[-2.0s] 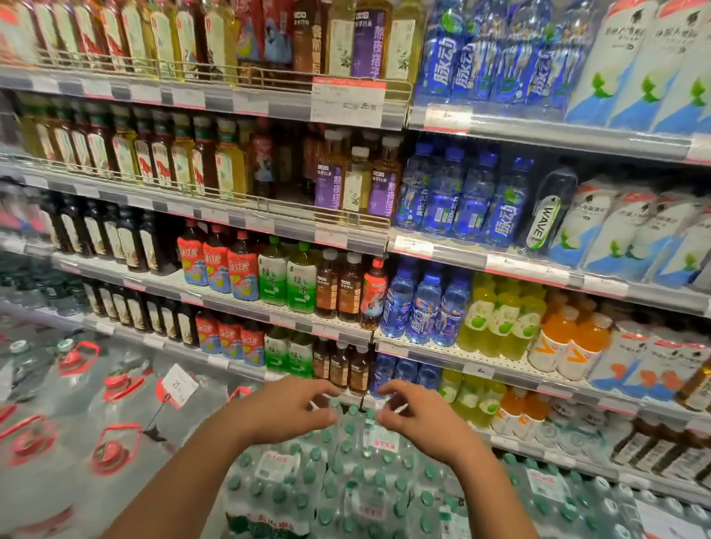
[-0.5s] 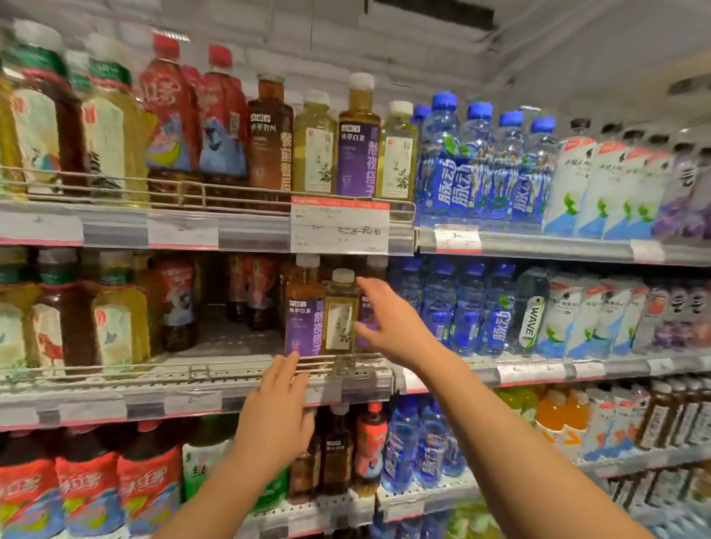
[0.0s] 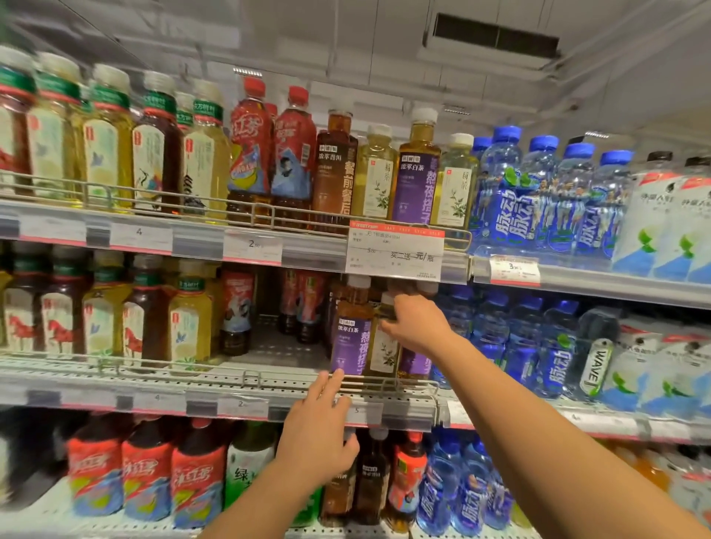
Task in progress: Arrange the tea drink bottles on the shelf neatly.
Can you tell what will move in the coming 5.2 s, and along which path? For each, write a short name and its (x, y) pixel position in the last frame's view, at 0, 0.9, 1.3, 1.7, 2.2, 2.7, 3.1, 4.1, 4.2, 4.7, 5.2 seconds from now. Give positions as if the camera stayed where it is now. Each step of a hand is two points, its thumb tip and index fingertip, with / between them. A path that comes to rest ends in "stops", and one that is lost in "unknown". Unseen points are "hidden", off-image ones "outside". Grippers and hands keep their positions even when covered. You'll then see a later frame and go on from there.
pale yellow tea bottle with white label: (384, 342) (394, 341) (414, 329) (434, 327) (454, 326) (457, 264) (461, 147) (412, 183) stops
purple-label white tea bottle: (417, 172) (417, 172) (417, 172) (417, 172) (413, 180) (401, 112) (362, 155) (398, 312) (404, 319) (406, 337) (394, 346)
left hand: (358, 429)/(352, 402) (355, 425)/(354, 397) (402, 279)/(397, 293) (436, 146)/(429, 89) (440, 123)/(424, 106) (400, 13)/outside (358, 63)/(348, 25) (429, 260)/(426, 229) (435, 270)/(433, 240) (420, 318)/(423, 290) (411, 315)/(406, 290)
right hand: (381, 320)/(395, 314) (389, 338)/(410, 311) (415, 323)/(437, 294) (435, 324)/(460, 296) (459, 321)/(478, 292) (470, 249)/(491, 224) (468, 126)/(499, 106) (412, 159)/(428, 130) (413, 159)/(428, 131) (418, 163)/(425, 139) (449, 156)/(453, 136)

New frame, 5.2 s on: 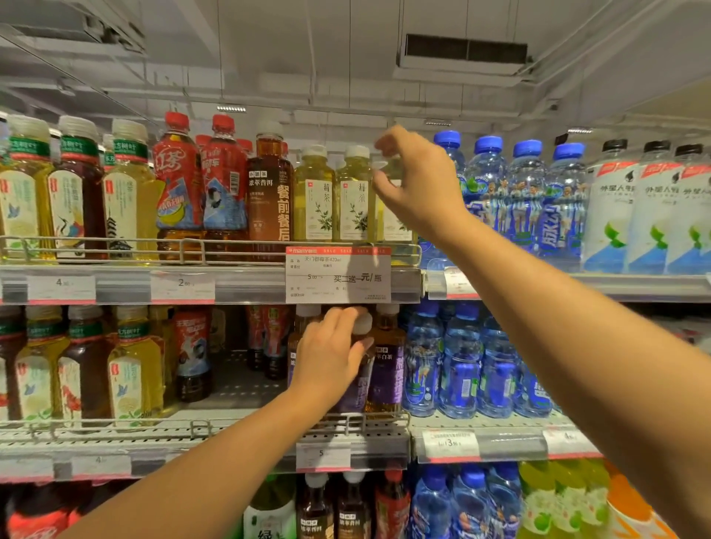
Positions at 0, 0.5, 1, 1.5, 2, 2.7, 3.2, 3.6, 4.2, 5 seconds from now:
purple-label white tea bottle: (355, 376) (349, 370) (348, 369) (346, 363) (346, 363) (346, 363) (345, 366) stops
red iced tea bottle with red cap: (392, 507) (392, 507) (392, 507) (392, 507) (392, 507) (392, 507) (392, 507) (392, 507) (392, 507) (390, 538)
left hand: (368, 340)/(360, 314) (359, 334)/(347, 312) (349, 331)/(348, 309) (312, 341)/(277, 313) (312, 373)/(304, 363) (310, 373)/(300, 363) (308, 373)/(298, 361) (308, 374)/(302, 364) (307, 395)/(295, 366) (308, 460)/(309, 424)
right hand: (376, 168)/(380, 147) (409, 344)/(408, 339) (385, 431)/(385, 405) (382, 336)/(399, 318) (377, 350)/(396, 323) (360, 333)/(366, 315) (340, 346)/(358, 341) (344, 350)/(362, 334) (377, 382)/(371, 359) (380, 503)/(397, 468)

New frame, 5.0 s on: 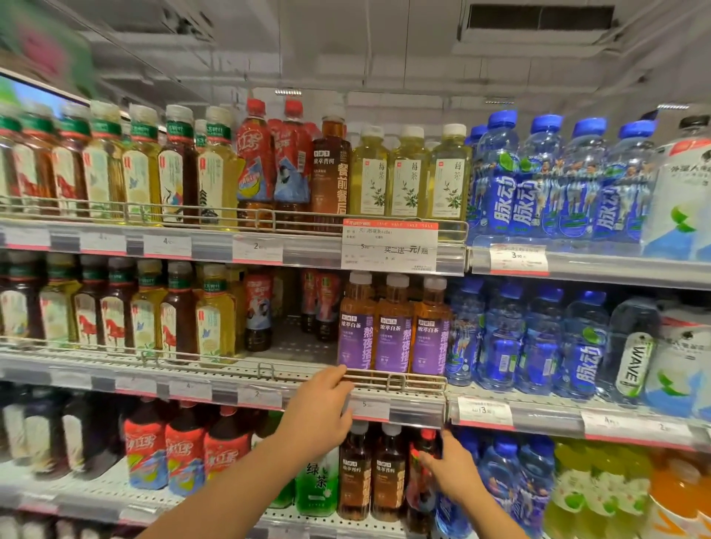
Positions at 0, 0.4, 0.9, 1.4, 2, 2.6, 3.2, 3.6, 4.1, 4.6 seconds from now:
red iced tea bottle with red cap: (421, 478) (421, 476) (419, 496) (411, 448) (394, 335) (386, 248) (396, 234) (380, 202) (378, 162) (338, 154)
brown-label dark tea bottle: (331, 169) (331, 169) (331, 169) (331, 169) (331, 169) (331, 169) (324, 163) (321, 160) (288, 123) (219, 153)
left hand: (353, 404)/(354, 376) (353, 400)/(352, 378) (353, 406)/(354, 390) (342, 373)/(347, 368) (331, 184)/(341, 177) (334, 132)/(338, 84) (341, 113)/(337, 89) (343, 111)/(331, 91) (265, 62)/(267, 63) (189, 84)/(199, 83)
right hand: (413, 454)/(431, 429) (413, 462)/(422, 442) (412, 474)/(415, 462) (414, 413)/(416, 409) (400, 285)/(398, 282) (385, 187)/(386, 185) (397, 168)/(396, 169) (382, 130)/(382, 136) (389, 85)/(391, 90) (341, 94)/(343, 97)

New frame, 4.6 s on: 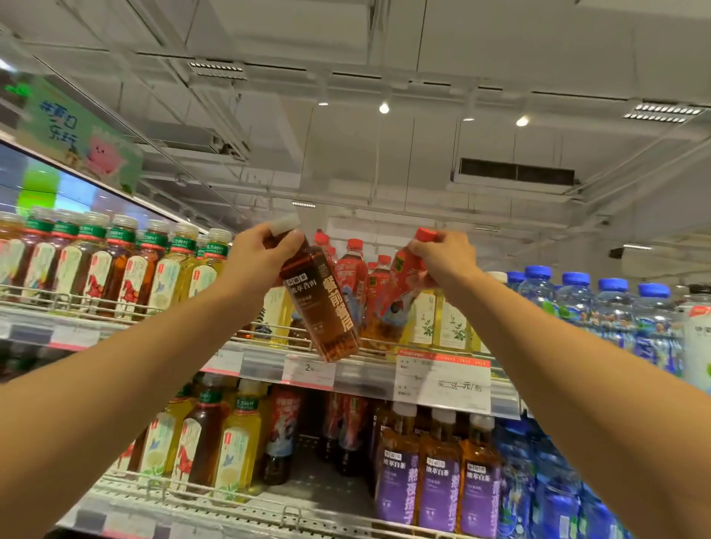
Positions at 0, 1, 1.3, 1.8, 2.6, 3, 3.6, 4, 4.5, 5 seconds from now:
red iced tea bottle with red cap: (398, 289) (383, 291) stops
brown-label dark tea bottle: (317, 293) (337, 336) (377, 358) (448, 435) outside outside outside outside outside outside
left hand: (296, 233)/(300, 230) (336, 267)/(335, 266) (377, 285)/(377, 285) (435, 337)/(437, 353) outside outside outside outside stops
right hand: (410, 245)/(413, 248) (389, 266)/(402, 243) (377, 334)/(386, 327) (440, 432)/(442, 407) outside outside outside outside outside outside

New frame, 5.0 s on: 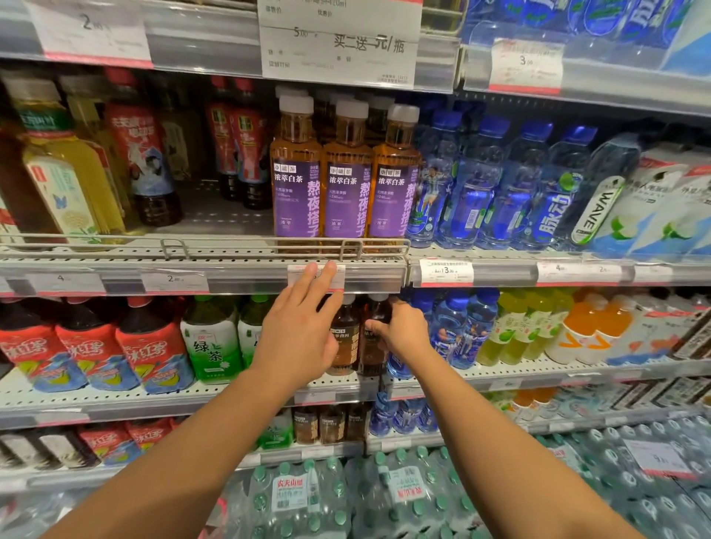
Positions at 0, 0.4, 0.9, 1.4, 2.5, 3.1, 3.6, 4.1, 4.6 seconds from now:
left hand: (329, 334)/(337, 291) (329, 342)/(336, 312) (356, 304)/(340, 312) (350, 305)/(338, 310) (344, 386)/(345, 369) (332, 482)/(326, 458) (263, 492)/(256, 462) (87, 387)/(80, 324) (82, 344)/(72, 274)
right hand: (364, 320)/(384, 307) (370, 327)/(390, 306) (367, 323)/(388, 311) (370, 320)/(388, 310) (375, 359)/(384, 331) (389, 435)/(386, 425) (344, 453)/(338, 442) (193, 429)/(197, 406) (116, 424)/(121, 402)

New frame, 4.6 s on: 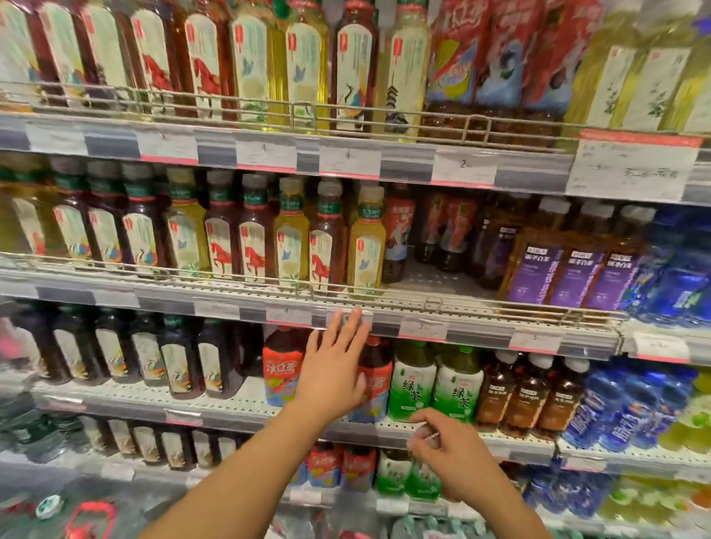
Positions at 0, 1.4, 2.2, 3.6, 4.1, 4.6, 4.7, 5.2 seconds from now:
yellow tea bottle with green neck band: (188, 228) (188, 228) (188, 228) (182, 233) (171, 239) (151, 245) (147, 241) (85, 220)
dark red tea bottle with horse label: (327, 241) (327, 241) (320, 250) (328, 247) (321, 244) (307, 253) (306, 249) (200, 234)
left hand: (363, 371)/(366, 317) (209, 319)/(224, 271) (208, 321)/(224, 283) (181, 197)/(173, 175) (172, 214)/(169, 185) (142, 231)/(134, 202) (134, 231)/(123, 200) (62, 204)/(38, 169)
right hand: (411, 441)/(406, 423) (273, 228)/(295, 184) (279, 208)/(290, 213) (309, 210)/(329, 202) (297, 208)/(322, 178) (284, 242)/(296, 211) (283, 239)/(294, 207) (178, 216)/(194, 184)

